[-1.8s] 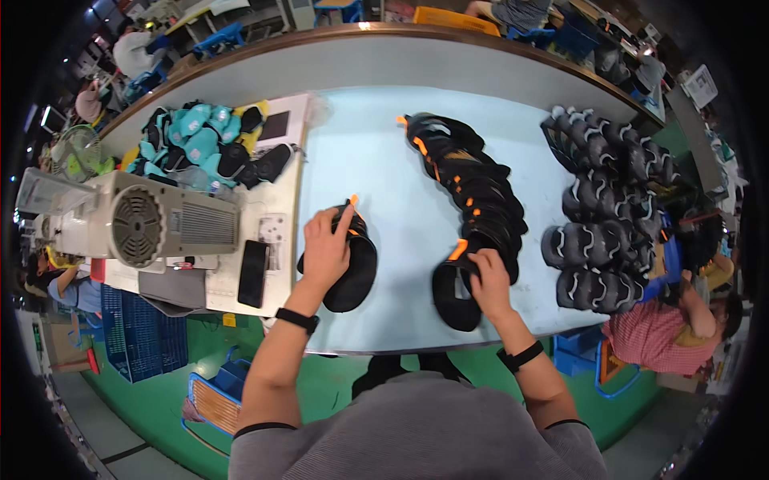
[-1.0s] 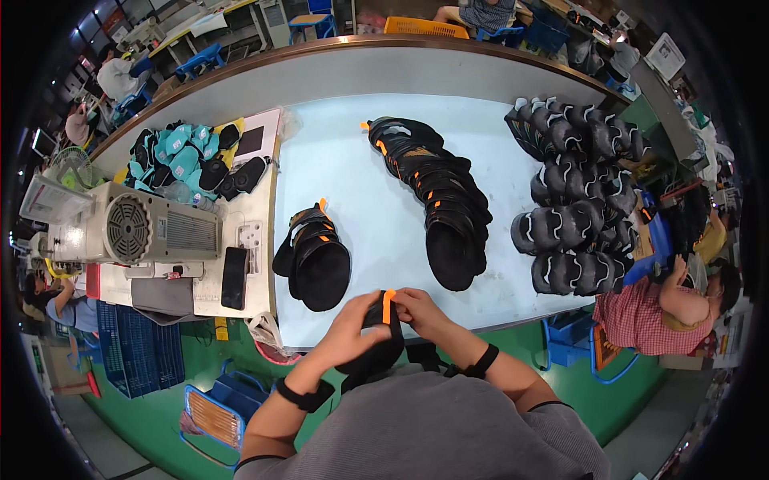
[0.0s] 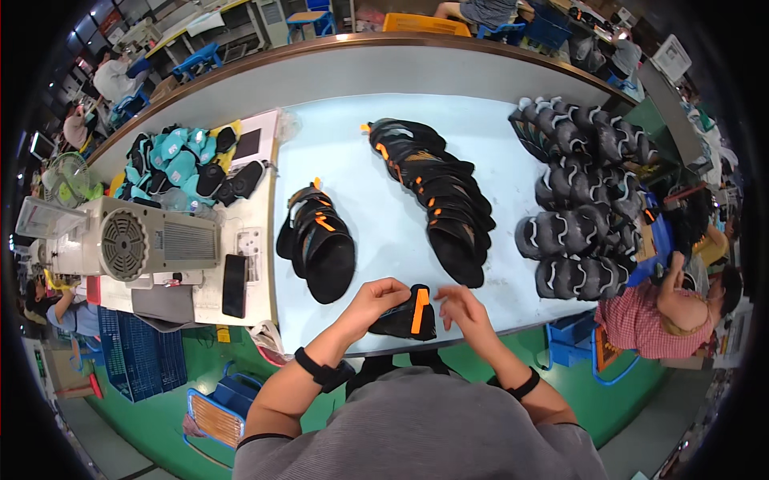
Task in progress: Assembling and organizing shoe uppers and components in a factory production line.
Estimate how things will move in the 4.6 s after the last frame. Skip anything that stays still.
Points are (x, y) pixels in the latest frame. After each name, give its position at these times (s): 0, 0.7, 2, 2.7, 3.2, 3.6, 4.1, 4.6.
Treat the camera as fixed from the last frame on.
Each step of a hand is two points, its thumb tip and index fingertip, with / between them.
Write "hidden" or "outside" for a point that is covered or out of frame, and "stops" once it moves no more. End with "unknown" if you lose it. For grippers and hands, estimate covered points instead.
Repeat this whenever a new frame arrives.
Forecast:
black shoe upper with orange tab: (405, 316) (384, 333) (341, 248) (341, 248) hidden hidden hidden hidden
black shoe upper with orange tab: (457, 254) (457, 254) (409, 315) (425, 319) (311, 241) (306, 237) stops
black shoe upper with orange tab: hidden hidden (433, 280) (433, 280) (426, 297) (406, 280) (405, 309) (357, 311)
left hand: (405, 292)/(410, 295) (367, 313)/(376, 287) (406, 286)/(414, 294) (418, 333)/(423, 292) (290, 221)/(293, 198) (377, 255)/(373, 251) (407, 293)/(408, 286) (338, 292)/(348, 268)
right hand: (434, 317)/(432, 304) (413, 284)/(417, 275) (442, 323)/(444, 309) (435, 287)/(433, 286) (447, 286)/(449, 268) (434, 283)/(427, 253) (416, 285)/(416, 282) (417, 255)/(421, 237)

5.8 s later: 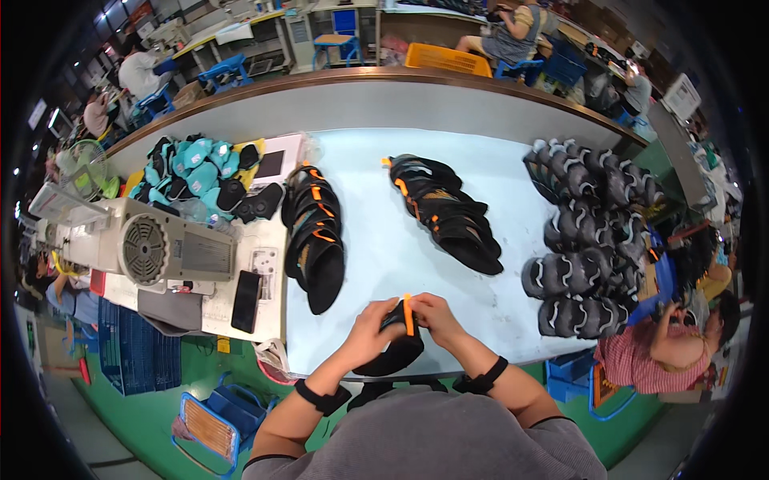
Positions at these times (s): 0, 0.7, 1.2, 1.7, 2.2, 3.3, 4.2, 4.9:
black shoe upper with orange tab: (394, 342) (308, 272) (337, 289) (337, 289) hidden hidden hidden hidden
black shoe upper with orange tab: (470, 247) (439, 311) (426, 337) (406, 344) (332, 287) (332, 285) hidden hidden
black shoe upper with orange tab: hidden (469, 244) (469, 244) (469, 244) (459, 237) (402, 336) (336, 283) (336, 283)
black shoe upper with orange tab: hidden hidden hidden hidden hidden (460, 236) (440, 299) (419, 367)
black shoe upper with orange tab: hidden hidden hidden hidden hidden hidden (431, 264) (426, 291)
black shoe upper with orange tab: hidden hidden hidden hidden hidden hidden (418, 245) (441, 289)
left hand: (398, 327)/(396, 302) (361, 271)/(358, 257) (420, 317)/(421, 305) (405, 330)/(402, 307) (321, 296)/(324, 274) (409, 322)/(405, 316) (415, 307)/(409, 288) (422, 345)/(425, 336)
right hand: (409, 300)/(408, 305) (466, 296)/(470, 293) (432, 319)/(434, 314) (411, 322)/(414, 320) (466, 240)/(467, 226) (415, 315)/(422, 314) (461, 280)/(461, 261) (435, 333)/(433, 322)

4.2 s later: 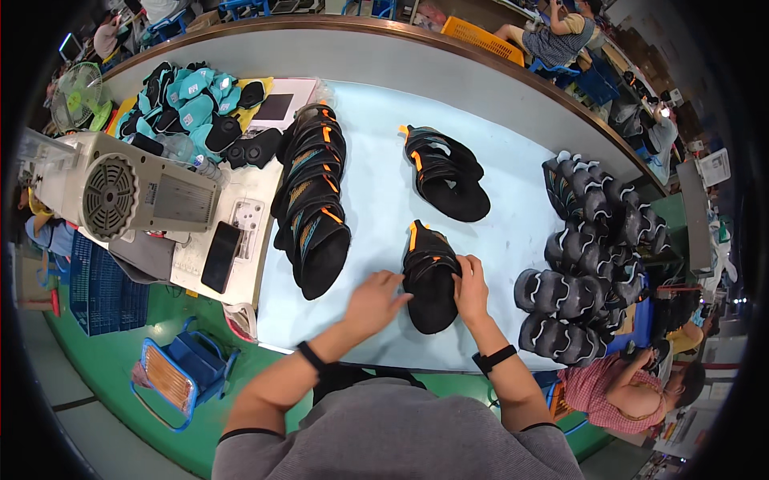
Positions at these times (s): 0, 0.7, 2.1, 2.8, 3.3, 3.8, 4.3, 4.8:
black shoe upper with orange tab: (431, 295) (401, 369) (326, 279) (327, 294) hidden hidden hidden hidden
black shoe upper with orange tab: (428, 253) (422, 286) (405, 324) (388, 339) (326, 283) stops
black shoe upper with orange tab: (427, 238) (457, 309) (457, 309) (457, 309) (419, 274) (405, 326) (384, 402) (378, 414)
left hand: (403, 298)/(401, 276) (406, 343)/(410, 333) (356, 279)/(354, 259) (399, 329)/(385, 326) (312, 252)/(320, 227) (362, 262)/(361, 239) (405, 308)/(410, 306) (388, 322)/(382, 324)
right hand: (455, 276)/(460, 257) (422, 334)/(421, 320) (427, 303)/(433, 295) (400, 315)/(404, 311) (426, 254)/(428, 235) (434, 296)/(432, 286) (441, 321)/(432, 298) (397, 319)/(402, 316)

